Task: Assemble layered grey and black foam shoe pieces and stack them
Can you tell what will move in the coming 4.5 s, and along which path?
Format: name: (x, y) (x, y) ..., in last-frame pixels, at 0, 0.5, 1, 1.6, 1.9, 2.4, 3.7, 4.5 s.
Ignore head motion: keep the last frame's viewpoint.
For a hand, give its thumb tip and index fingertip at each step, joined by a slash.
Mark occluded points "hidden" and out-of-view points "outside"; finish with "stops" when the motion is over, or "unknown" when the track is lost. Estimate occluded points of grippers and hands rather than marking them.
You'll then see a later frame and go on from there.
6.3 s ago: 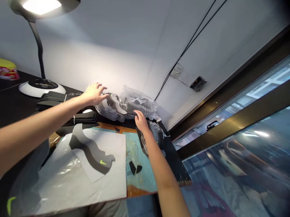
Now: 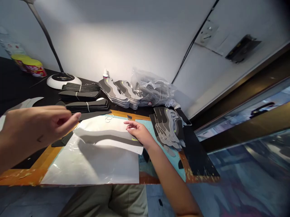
grey wavy shoe panel with green logo: (109, 137) (108, 134) (110, 138) (111, 131) (117, 127) (117, 136) (111, 121) (106, 133)
right hand: (127, 130)/(124, 124) (127, 133)/(125, 134) (128, 133)/(130, 138) (113, 138)/(118, 135) (116, 136)/(120, 129) (131, 135)/(124, 130) (137, 122)/(138, 126) (133, 130)/(133, 129)

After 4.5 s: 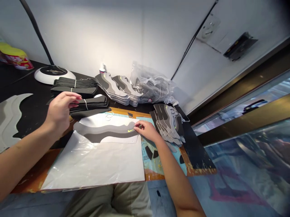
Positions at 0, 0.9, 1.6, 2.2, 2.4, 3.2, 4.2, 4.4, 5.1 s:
grey wavy shoe panel with green logo: (106, 131) (110, 134) (117, 131) (109, 136) (108, 136) (108, 136) (110, 137) (110, 142) (105, 135)
thin stack of black foam strips: (90, 113) (95, 114) (115, 138) (96, 114) (95, 114) (120, 107) (125, 111) stops
thick bundle of black foam strips: (86, 104) (86, 104) (86, 104) (86, 104) (86, 104) (86, 104) (109, 127) (113, 131) (106, 105)
white rubber band: (86, 105) (86, 105) (86, 105) (86, 105) (86, 105) (86, 105) (107, 126) (112, 131) (102, 105)
left hand: (78, 100)/(79, 98) (92, 116)/(87, 112) (115, 140)/(115, 134) (96, 116)/(92, 112) (94, 116)/(89, 114) (121, 111)/(118, 108) unknown

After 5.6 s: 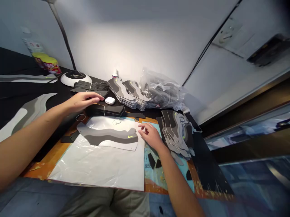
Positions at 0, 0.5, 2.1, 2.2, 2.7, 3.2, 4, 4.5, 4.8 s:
thick bundle of black foam strips: (104, 110) (102, 112) (114, 90) (118, 89) (110, 97) (84, 100) (94, 104) stops
single black foam strip: (77, 106) (77, 106) (77, 106) (77, 106) (75, 108) (59, 95) (84, 99) (93, 100) (93, 100)
white rubber band: (104, 110) (104, 111) (73, 101) (86, 101) (100, 107) hidden hidden hidden hidden
left hand: (101, 101)/(103, 100) (102, 106)/(106, 107) (88, 90)/(79, 98) (96, 91)/(88, 99) (76, 110)/(73, 106) (61, 96)/(63, 95) (114, 102)/(114, 102) (136, 112)/(133, 111) (136, 116)/(134, 112)
right hand: (140, 131)/(138, 128) (104, 117)/(106, 106) (116, 99)/(119, 94) (120, 99)/(124, 95) (113, 105)/(118, 99) (90, 112)/(95, 98) (155, 125)/(154, 117) (154, 129)/(150, 127) (155, 129)/(151, 128)

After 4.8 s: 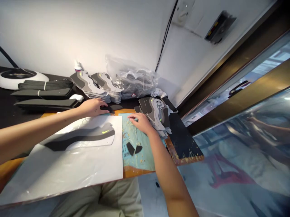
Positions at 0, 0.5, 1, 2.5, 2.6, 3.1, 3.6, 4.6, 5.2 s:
single black foam strip: (46, 102) (46, 102) (48, 102) (82, 143) (81, 144) (82, 144) (82, 142) (84, 144) (88, 146)
left hand: (108, 111)/(107, 106) (107, 109)/(107, 105) (56, 105)/(58, 100) (82, 139)/(79, 141) (82, 139)/(80, 141) (81, 139)/(83, 139) (83, 137)/(82, 139) (85, 138)/(83, 144) (88, 141)/(86, 142)
right hand: (130, 119)/(126, 119) (130, 120)/(126, 121) (128, 121)/(124, 122) (106, 134)/(109, 134) (106, 134)/(109, 134) (107, 135)/(109, 136) (108, 134)/(111, 135) (106, 137)/(112, 140) (107, 144)/(112, 144)

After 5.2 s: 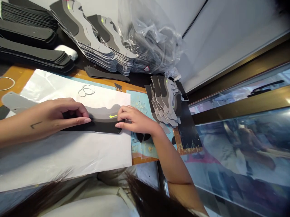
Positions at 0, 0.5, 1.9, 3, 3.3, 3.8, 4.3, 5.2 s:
grey wavy shoe panel with green logo: (77, 112) (77, 112) (78, 112) (85, 111) (79, 113) stops
single black foam strip: (90, 127) (90, 127) (90, 127) (93, 127) (97, 127) (101, 127) (103, 127) (104, 128)
left hand: (89, 120)/(85, 119) (89, 121)/(85, 120) (92, 123)/(88, 121) (110, 121)/(107, 118) (119, 120)/(114, 120) (120, 121)/(117, 121) (121, 120)/(118, 120) (122, 121)/(120, 121)
right hand: (114, 126)/(120, 126) (114, 127)/(121, 126) (115, 126)/(121, 125) (119, 119)/(126, 122) (121, 120)/(125, 122) (121, 121)/(125, 124) (126, 118)/(126, 120) (124, 120)/(124, 120)

